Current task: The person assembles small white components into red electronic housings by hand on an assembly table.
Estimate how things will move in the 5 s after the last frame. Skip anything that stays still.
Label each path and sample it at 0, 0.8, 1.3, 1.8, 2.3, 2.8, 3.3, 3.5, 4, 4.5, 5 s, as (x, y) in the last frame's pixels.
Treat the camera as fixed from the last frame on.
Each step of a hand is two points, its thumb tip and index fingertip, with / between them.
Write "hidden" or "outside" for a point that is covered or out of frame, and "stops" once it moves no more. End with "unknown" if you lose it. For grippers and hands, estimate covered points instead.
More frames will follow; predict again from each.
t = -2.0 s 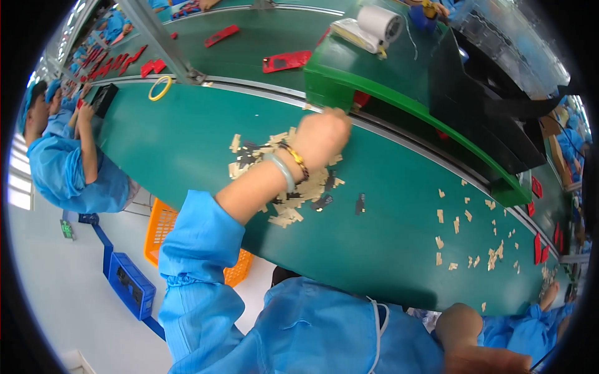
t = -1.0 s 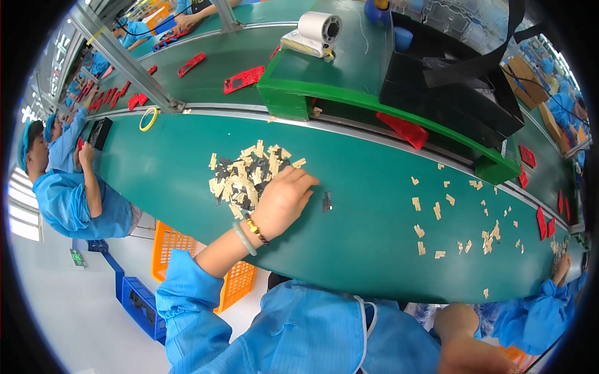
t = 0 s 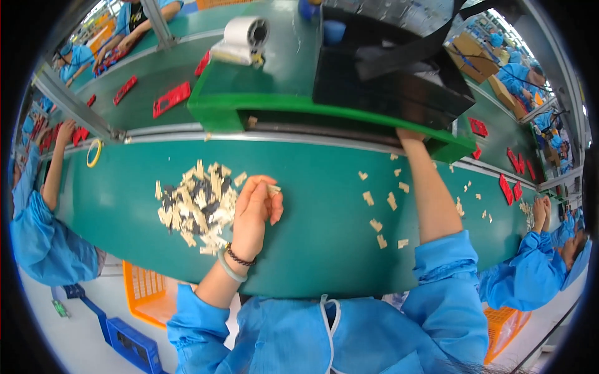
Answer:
red housing: hidden (352, 137) (314, 223) (316, 228) (316, 228) (316, 228) (316, 228) (316, 227) (315, 227) (318, 227) (320, 225)
small black adhesive strip: (273, 190) (271, 205) (301, 192) (323, 198) (324, 219) hidden hidden hidden (308, 197) (306, 197) (313, 196)
left hand: (261, 182)/(275, 183) (271, 191)/(276, 192) (290, 192)/(294, 188) (318, 205)/(321, 203) (315, 218)/(318, 210) (313, 219)/(318, 212) (293, 200)/(292, 175) (310, 229)/(312, 213) (312, 233)/(311, 215) (309, 231)/(312, 214) (309, 228)/(309, 214)
right hand: (395, 108)/(405, 96) (357, 148)/(362, 118) (321, 244)/(323, 209) (328, 199)/(328, 192) (346, 193)/(351, 182) (331, 231)/(340, 220) (315, 195)/(323, 187) (311, 193)/(315, 199) (314, 195)/(319, 198) (311, 195)/(315, 198) (320, 211)/(324, 198)

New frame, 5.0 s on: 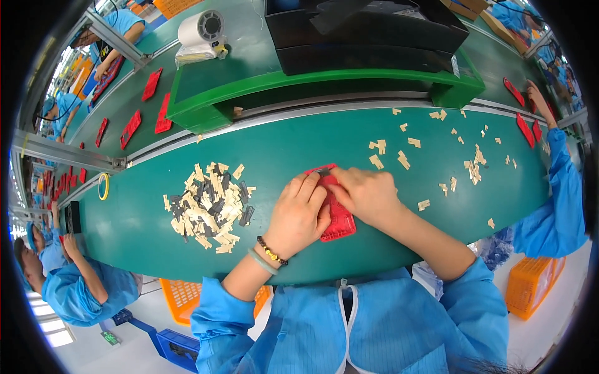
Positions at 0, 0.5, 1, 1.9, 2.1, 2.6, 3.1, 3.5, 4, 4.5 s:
red housing: (331, 203) (322, 211) (299, 135) (257, 98) stops
red housing: hidden hidden hidden (346, 159) (341, 188) stops
small black adhesive strip: hidden hidden hidden hidden (224, 175) (320, 173) (314, 171) (329, 174) (331, 173) (350, 205)
left hand: (324, 206)/(322, 192) (327, 186)/(328, 170) (277, 161)/(272, 137) (217, 180)/(213, 178) (219, 170)/(216, 170) (321, 169)/(315, 163) (294, 179)/(292, 156) (305, 185)/(306, 175) (330, 180)/(332, 181) (341, 206)/(344, 200)
right hand: (334, 186)/(336, 171) (342, 244)/(341, 229) (333, 158)/(329, 146) (340, 182)/(334, 145) (335, 204)/(327, 172) (322, 178)/(313, 164) (333, 176)/(327, 172) (340, 179)/(336, 171) (336, 178)/(331, 159) (359, 161)/(357, 158)

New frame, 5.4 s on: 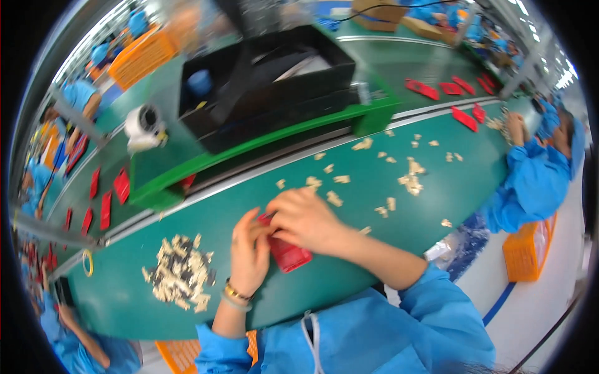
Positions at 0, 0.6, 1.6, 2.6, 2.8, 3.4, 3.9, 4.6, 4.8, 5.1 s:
red housing: (285, 243) (254, 191) (227, 164) (227, 164) (227, 164) (227, 164) (227, 164) hidden hidden hidden
red housing: (464, 119) (464, 119) (291, 259) (284, 257) (284, 258) (288, 256) (289, 254) hidden hidden hidden
small black adhesive strip: hidden hidden (301, 212) (281, 229) (281, 231) (282, 230) hidden hidden hidden hidden
left hand: (263, 235)/(255, 212) (250, 227)/(255, 205) (288, 263)/(296, 236) (289, 267)/(288, 245) (289, 268)/(289, 246) (292, 256)/(285, 237) (293, 241)/(286, 227) (229, 165)/(215, 154) (219, 175)/(210, 165) (186, 271)/(173, 248)
right hand: (278, 230)/(278, 226) (454, 139)/(463, 115) (310, 266)/(301, 225) (283, 224)/(286, 225) (284, 226)/(285, 227) (299, 236)/(295, 224) (322, 278)/(308, 272) (370, 147)/(366, 143) (435, 109)/(433, 97) (449, 104)/(452, 96)

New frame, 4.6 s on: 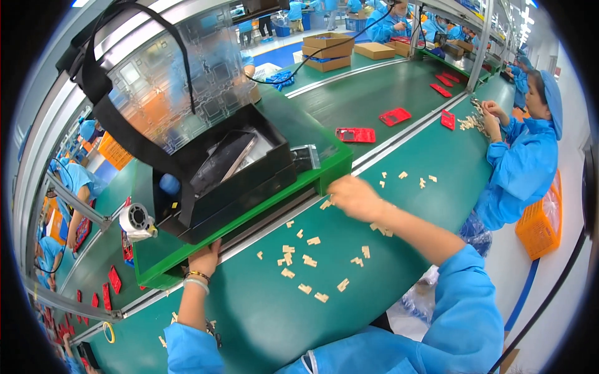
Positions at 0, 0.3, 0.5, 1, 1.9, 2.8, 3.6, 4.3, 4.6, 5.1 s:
red housing: (447, 120) (447, 120) (447, 120) (446, 140) (261, 326) (279, 316) stops
small black adhesive strip: hidden hidden hidden hidden (225, 300) (257, 296) (268, 304) (258, 297) (254, 294) (269, 292)
left hand: (218, 242)/(205, 233) (211, 252)/(202, 244) (197, 337)/(182, 320) (188, 349)/(185, 345) (226, 308)/(213, 292) (256, 301)/(257, 297) (269, 312)/(264, 308) (248, 299)/(242, 284) (248, 299)/(234, 280) (294, 318)/(279, 305)
right hand: (338, 200)/(332, 197) (399, 134)/(395, 123) (415, 122)/(416, 112) (447, 142)/(447, 133) (256, 313)/(243, 303) (262, 296)/(254, 294) (275, 312)/(276, 302) (262, 297)/(260, 293) (262, 294)/(260, 288) (267, 289)/(273, 288)

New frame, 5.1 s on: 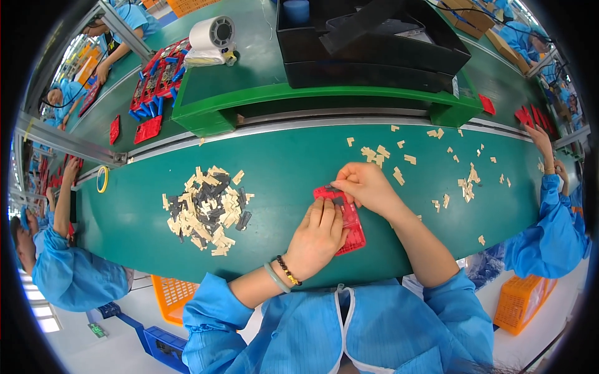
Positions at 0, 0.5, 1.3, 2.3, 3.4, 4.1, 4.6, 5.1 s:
red housing: (487, 104) (487, 104) (487, 104) (487, 104) (358, 209) (349, 217) stops
small black adhesive strip: hidden hidden hidden hidden (214, 178) (283, 182) (343, 185) (345, 179)
left hand: (342, 229)/(337, 207) (341, 228)/(338, 206) (342, 211)/(341, 188) (226, 204)/(224, 201) (214, 180)/(211, 181) (343, 187)/(347, 183) (335, 191)/(340, 188) (344, 195)/(342, 176)
right hand: (333, 183)/(338, 186) (333, 186)/(338, 187) (350, 228)/(351, 214) (415, 145)/(404, 142) (360, 239)/(351, 224) (345, 174)/(346, 170) (346, 190)/(341, 181) (341, 183)/(341, 180)

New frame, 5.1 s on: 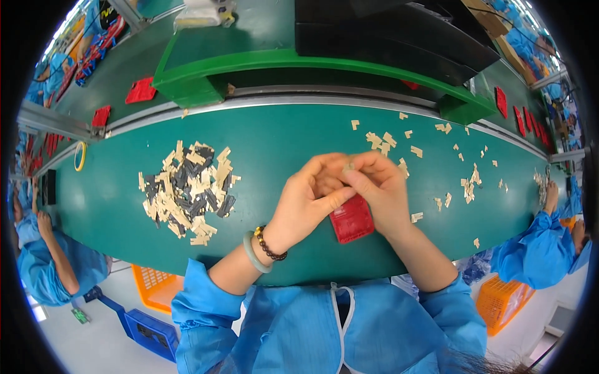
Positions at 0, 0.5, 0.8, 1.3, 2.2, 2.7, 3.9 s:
red housing: (519, 121) (519, 121) (519, 121) (519, 121) (519, 121) (512, 120) (347, 211)
small black adhesive strip: (349, 167) (334, 168) (350, 194) (345, 200) (454, 138) hidden (348, 178)
left hand: (347, 185)/(346, 164) (327, 181)/(335, 173) (342, 204)/(346, 200) (338, 209)/(342, 203) (329, 248)/(347, 222) (290, 146)/(287, 98) (347, 231)/(345, 198)
right hand: (345, 171)/(345, 168) (343, 180)/(344, 167) (350, 175)/(349, 171) (345, 215)/(358, 200) (456, 158)/(465, 145) (500, 134)/(512, 119) (351, 173)/(349, 163)

